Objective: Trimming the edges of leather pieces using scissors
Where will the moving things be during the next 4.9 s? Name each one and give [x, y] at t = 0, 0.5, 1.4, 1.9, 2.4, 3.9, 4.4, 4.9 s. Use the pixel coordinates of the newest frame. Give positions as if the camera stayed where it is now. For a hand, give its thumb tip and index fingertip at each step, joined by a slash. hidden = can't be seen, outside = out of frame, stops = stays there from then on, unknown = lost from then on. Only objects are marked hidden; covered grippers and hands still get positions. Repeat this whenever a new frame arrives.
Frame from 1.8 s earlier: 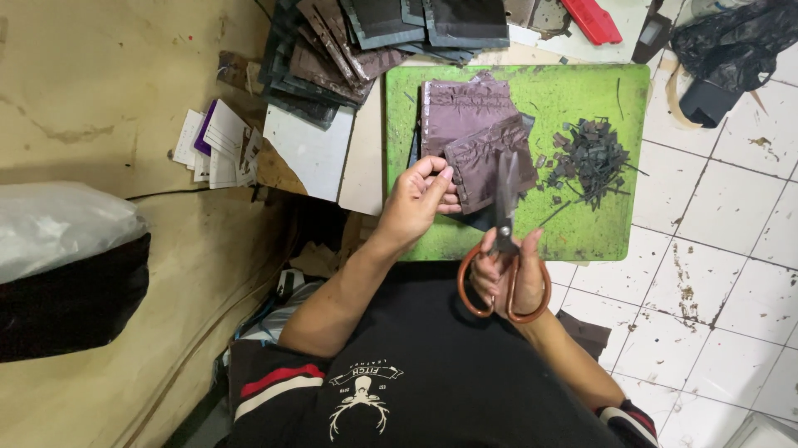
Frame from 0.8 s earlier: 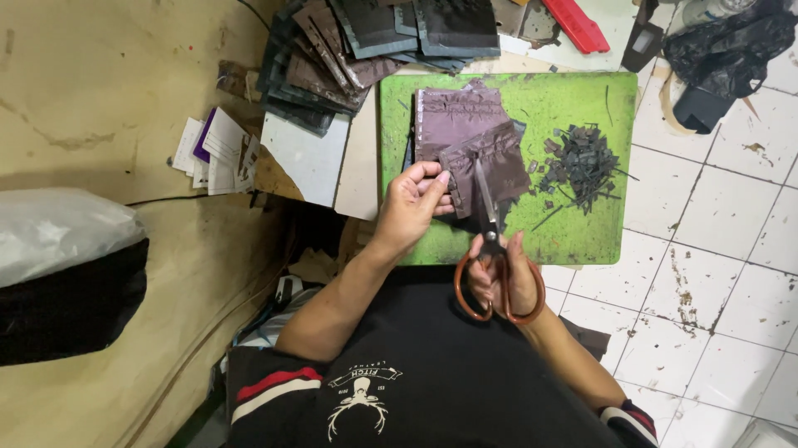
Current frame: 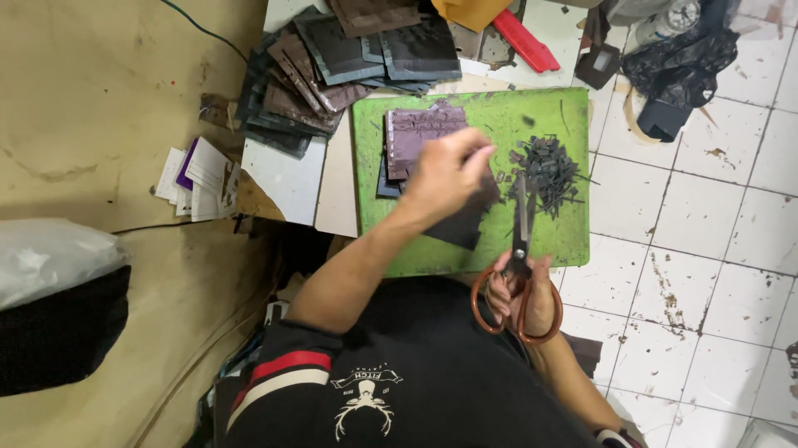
large scissors with orange-brown handles: [519, 259] [484, 247] [439, 259] [437, 256] [436, 255] [483, 225] [485, 223] [515, 207]
brown leather piece: [484, 189] [452, 180] [445, 181] [446, 181] [446, 182] [373, 23] [370, 13] [370, 13]
brown leather piece: [421, 132] [421, 132] [421, 132] [421, 132] [421, 132] [421, 132] [429, 144] [435, 145]
left hand: [492, 156]/[497, 153] [412, 184]/[409, 179] [403, 186]/[400, 178] [404, 186]/[401, 180] [403, 186]/[400, 181] [326, 10]/[324, 14] [417, 142]/[382, 128] [411, 144]/[400, 130]
right hand: [551, 260]/[497, 266] [507, 232]/[466, 253] [460, 245]/[422, 272] [456, 246]/[422, 270] [450, 247]/[421, 271] [503, 221]/[463, 238] [509, 217]/[464, 228] [525, 205]/[495, 209]

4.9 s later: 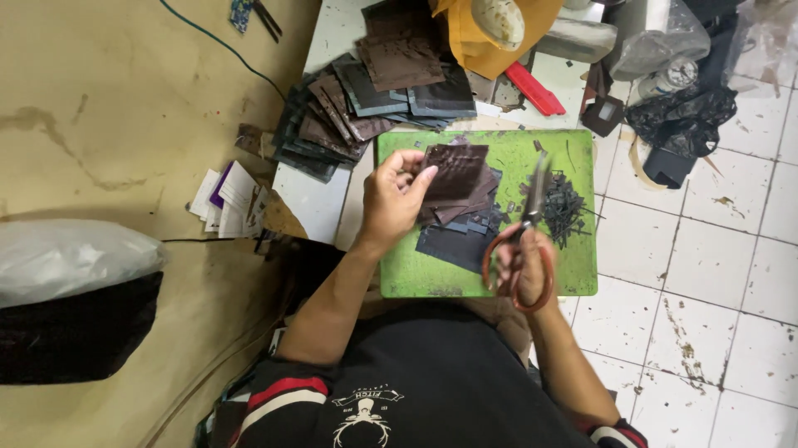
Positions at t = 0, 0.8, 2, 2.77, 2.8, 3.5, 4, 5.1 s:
large scissors with orange-brown handles: [526, 231] [552, 198] [608, 201] [525, 162] [523, 161] [452, 209] [444, 213] [461, 213]
brown leather piece: [454, 172] [489, 212] [538, 210] [469, 186] [469, 187] [448, 220] [439, 227] [447, 221]
left hand: [433, 169]/[424, 157] [467, 219]/[453, 182] [481, 226]/[491, 219] [428, 218]/[431, 211] [428, 217]/[431, 211] [436, 220]/[440, 208] [434, 217]/[438, 213] [447, 219]/[449, 217]
right hand: [536, 229]/[507, 233] [510, 207]/[528, 194] [572, 204]/[588, 196] [490, 174]/[503, 160] [487, 174]/[500, 159] [429, 215]/[444, 205] [438, 225]/[442, 210] [435, 226]/[449, 208]

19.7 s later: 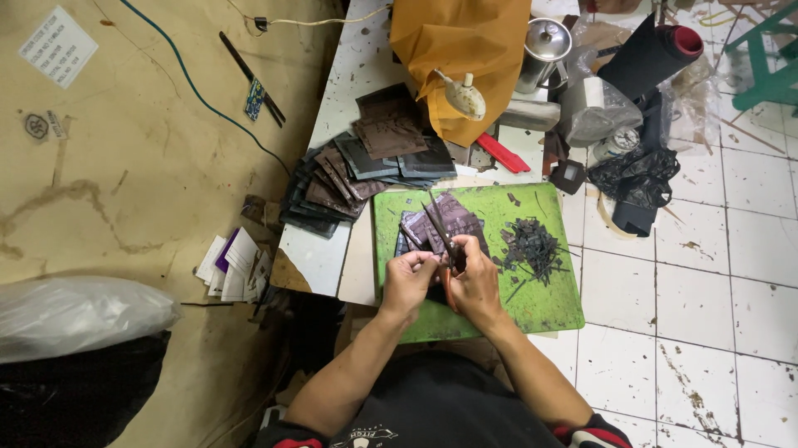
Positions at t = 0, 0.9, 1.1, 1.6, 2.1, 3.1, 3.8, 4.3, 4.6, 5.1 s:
large scissors with orange-brown handles: [450, 251] [450, 247] [448, 246] [442, 253] [443, 254] [448, 251] [449, 251] [451, 248] [477, 259] [488, 282]
brown leather piece: [441, 265] [440, 249] [440, 250] [439, 264] [440, 265] [442, 265] [442, 265] [444, 260] [454, 245] [458, 248]
right hand: [438, 263]/[451, 247] [438, 256]/[453, 239] [440, 256]/[453, 242] [438, 262]/[447, 246] [439, 263]/[447, 245] [438, 262]/[451, 246] [443, 263]/[453, 245] [441, 258]/[455, 242] [454, 251]/[469, 242] [466, 280]/[471, 275]

